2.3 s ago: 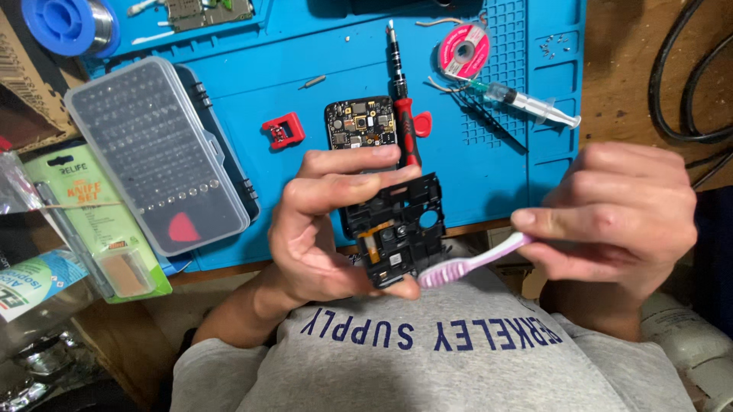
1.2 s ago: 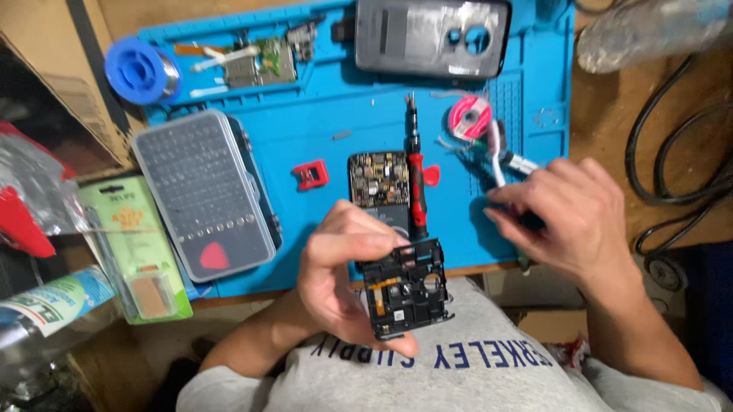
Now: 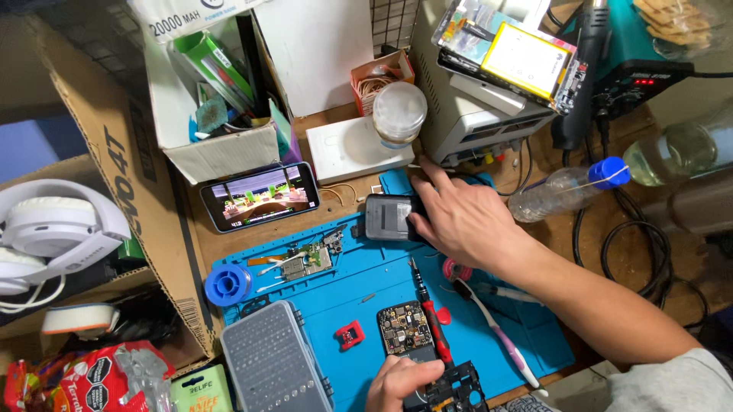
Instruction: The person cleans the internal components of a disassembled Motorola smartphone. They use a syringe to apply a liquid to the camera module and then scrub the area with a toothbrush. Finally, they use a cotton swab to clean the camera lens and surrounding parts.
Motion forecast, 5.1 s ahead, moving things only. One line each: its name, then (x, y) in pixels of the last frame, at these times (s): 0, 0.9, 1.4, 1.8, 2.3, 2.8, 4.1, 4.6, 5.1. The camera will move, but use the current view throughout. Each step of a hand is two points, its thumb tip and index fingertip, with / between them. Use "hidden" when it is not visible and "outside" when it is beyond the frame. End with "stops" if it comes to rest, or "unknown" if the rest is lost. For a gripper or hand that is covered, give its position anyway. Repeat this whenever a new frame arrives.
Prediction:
black plastic motherboard cover with camera lens: (449, 390) (402, 396) (402, 404) (408, 405) (412, 405) (420, 399) (420, 398) (414, 405) (413, 402)
white cotton swab: hidden (444, 236) (509, 388) (465, 403) (457, 397) (461, 401) (456, 382) (458, 365) (464, 352)
left hand: (448, 403)/(439, 359) outside/(383, 351) outside/(428, 348) outside/(439, 357) outside/(433, 350) outside/(434, 349) outside/(425, 343) outside/(429, 351) outside/(434, 352)
right hand: (409, 217)/(415, 175) (469, 271)/(442, 247) (495, 384)/(479, 378) outside/(448, 397) (431, 400)/(430, 385) (431, 400)/(434, 389) (434, 393)/(443, 390) (446, 378)/(451, 384) (452, 362)/(455, 358)

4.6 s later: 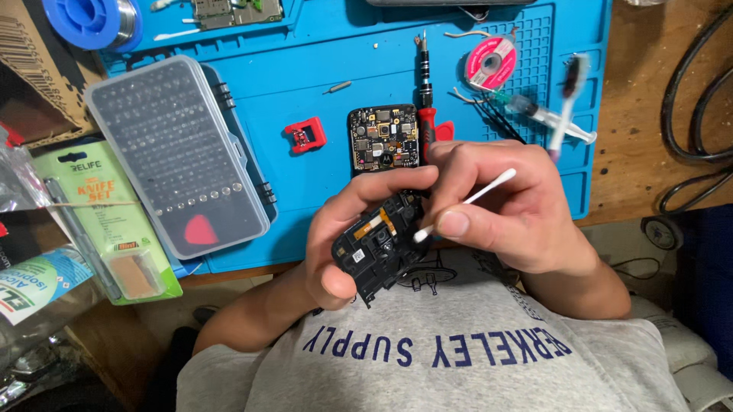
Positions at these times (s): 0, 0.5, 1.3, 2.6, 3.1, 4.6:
black plastic motherboard cover with camera lens: (381, 244) (380, 241) (388, 240) (391, 241) (396, 234) (422, 208)
white cotton swab: (465, 204) (483, 186) (479, 237) (458, 252) (426, 230) (477, 210)
left hand: (338, 282)/(422, 176) (328, 266)/(429, 178) (343, 273)/(437, 177) (352, 282)/(433, 174) (385, 298)/(428, 169) (453, 223)/(441, 156)
right hand: (441, 218)/(442, 225) (460, 199)/(463, 192) (437, 244)/(443, 228) (426, 254)/(426, 237) (423, 237)/(429, 215) (459, 213)/(471, 198)

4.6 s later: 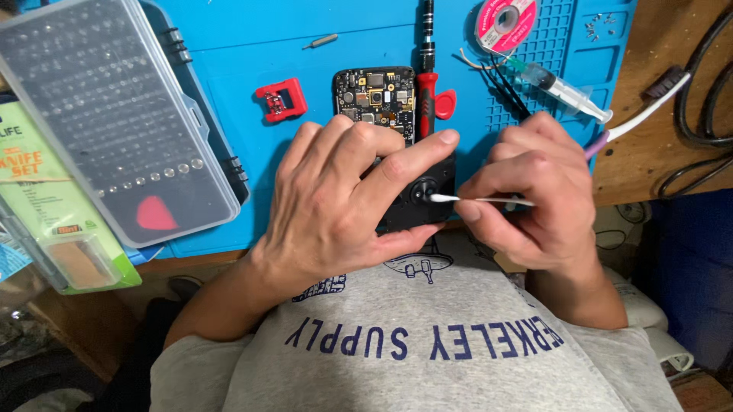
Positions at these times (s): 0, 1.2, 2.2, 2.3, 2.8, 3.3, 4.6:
black plastic motherboard cover with camera lens: (419, 195) (419, 210) (429, 212) (428, 211) (430, 211) (431, 212) (345, 108)
white cotton swab: (483, 200) (464, 208) (487, 212) (487, 202) (485, 227) (485, 210) (571, 142)
left hand: (452, 211)/(446, 135) (455, 228)/(447, 154) (468, 239)/(457, 157) (466, 233)/(457, 156) (470, 235)/(458, 156) (469, 240)/(461, 156) (395, 139)/(316, 2)
right hand: (463, 203)/(476, 185) (448, 208)/(451, 203) (475, 209)/(486, 207) (479, 199)/(489, 194) (479, 223)/(486, 228) (474, 206)/(480, 208) (568, 139)/(575, 131)

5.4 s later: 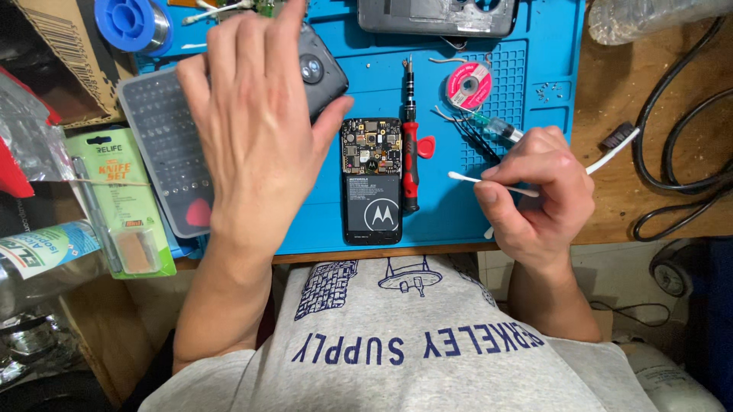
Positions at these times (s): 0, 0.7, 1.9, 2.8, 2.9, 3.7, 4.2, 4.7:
black plastic motherboard cover with camera lens: (317, 73) (280, 129) (341, 196) (359, 146) (356, 129) (362, 125) (346, 126) (427, 106)
white cotton swab: (495, 184) (508, 199) hidden hidden hidden hidden hidden hidden
black phone back cover: (436, 15) (436, 15) (413, 43) (404, 100) (398, 109) (386, 115) (378, 105) (435, 94)
left hand: (351, 99)/(295, 4) (323, 185)/(252, 73) (296, 185)/(370, 156) (407, 170)/(335, 75) (391, 156)/(340, 50) (379, 167)/(340, 93) (379, 163)/(308, 80) (373, 224)/(289, 128)
right hand: (483, 183)/(496, 176) (465, 211)/(511, 193) (478, 91)/(489, 76) (462, 121)/(477, 120) (458, 130)/(473, 130) (469, 119)/(475, 122) (484, 116)/(488, 87) (512, 80)/(497, 102)

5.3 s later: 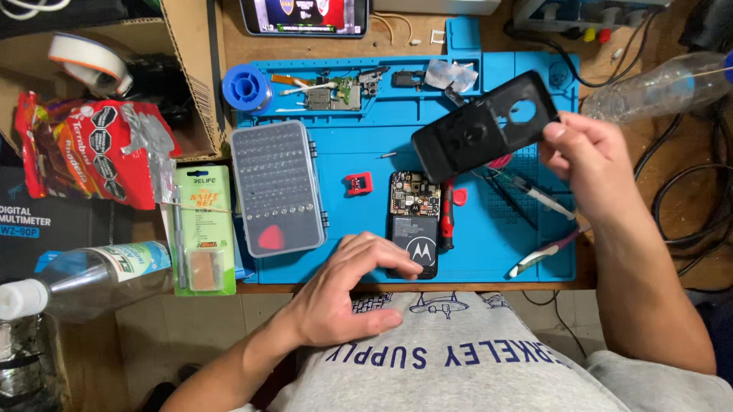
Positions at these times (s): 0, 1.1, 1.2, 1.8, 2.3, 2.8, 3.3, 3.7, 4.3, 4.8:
black plastic motherboard cover with camera lens: (472, 137) (419, 217) (417, 223) (455, 272) (455, 274) (458, 276) (453, 277) (456, 279) (457, 275) (386, 194)
black phone back cover: (484, 127) (429, 202) (425, 205) (469, 249) (467, 249) (471, 252) (468, 253) (473, 256) (471, 254) (383, 180)
small red magnetizer block: (359, 183) (359, 183) (359, 183) (359, 183) (396, 141) (436, 148) (404, 151) (430, 136) (408, 138) (413, 140)
left hand: (401, 315)/(415, 274) (395, 247)/(407, 210) (405, 247)/(411, 215) (423, 295)/(444, 240) (424, 292)/(443, 237) (429, 293)/(446, 239) (427, 294)/(443, 242) (432, 295)/(447, 245) (429, 296)/(441, 241) (394, 231)/(374, 183)
right hand: (549, 129)/(553, 160) (479, 164)/(513, 189) (477, 153)/(504, 188) (379, 201)/(381, 164) (403, 155)/(416, 127) (447, 165)/(454, 137) (418, 162)/(419, 132) (441, 152)/(452, 124) (418, 156)/(429, 125) (431, 229)/(437, 215)

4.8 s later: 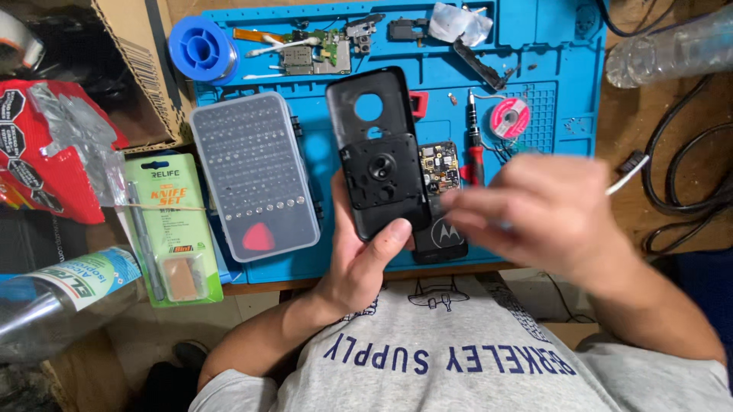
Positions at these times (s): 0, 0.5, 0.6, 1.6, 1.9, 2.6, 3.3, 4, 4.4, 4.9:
black plastic motherboard cover with camera lens: (381, 171) (395, 184) (402, 181) (351, 183) (351, 183) (351, 183) (351, 183) (351, 183) (351, 183) hidden
black phone back cover: (378, 154) (394, 171) (402, 165) (351, 162) stops
clear plastic syringe: (552, 164) (552, 164) (552, 164) (552, 164) (552, 164) (552, 164) (556, 155) (575, 152) stops
left hand: (401, 224)/(371, 162) (415, 284)/(382, 220) (415, 299)/(377, 270) (291, 221)/(321, 225) (363, 251)/(365, 251) (387, 221)/(407, 221) (470, 245)/(484, 232) (461, 251)/(463, 254) (441, 234)/(459, 215) (442, 260)/(482, 168)
right hand: (443, 219)/(452, 204) (434, 241)/(438, 243) (440, 236)/(444, 237) (419, 212)/(404, 206) (616, 222)/(570, 195) (620, 230)/(538, 218) (527, 219)/(521, 205) (460, 253)/(470, 217) (457, 260)/(496, 219) (459, 260)/(485, 199)

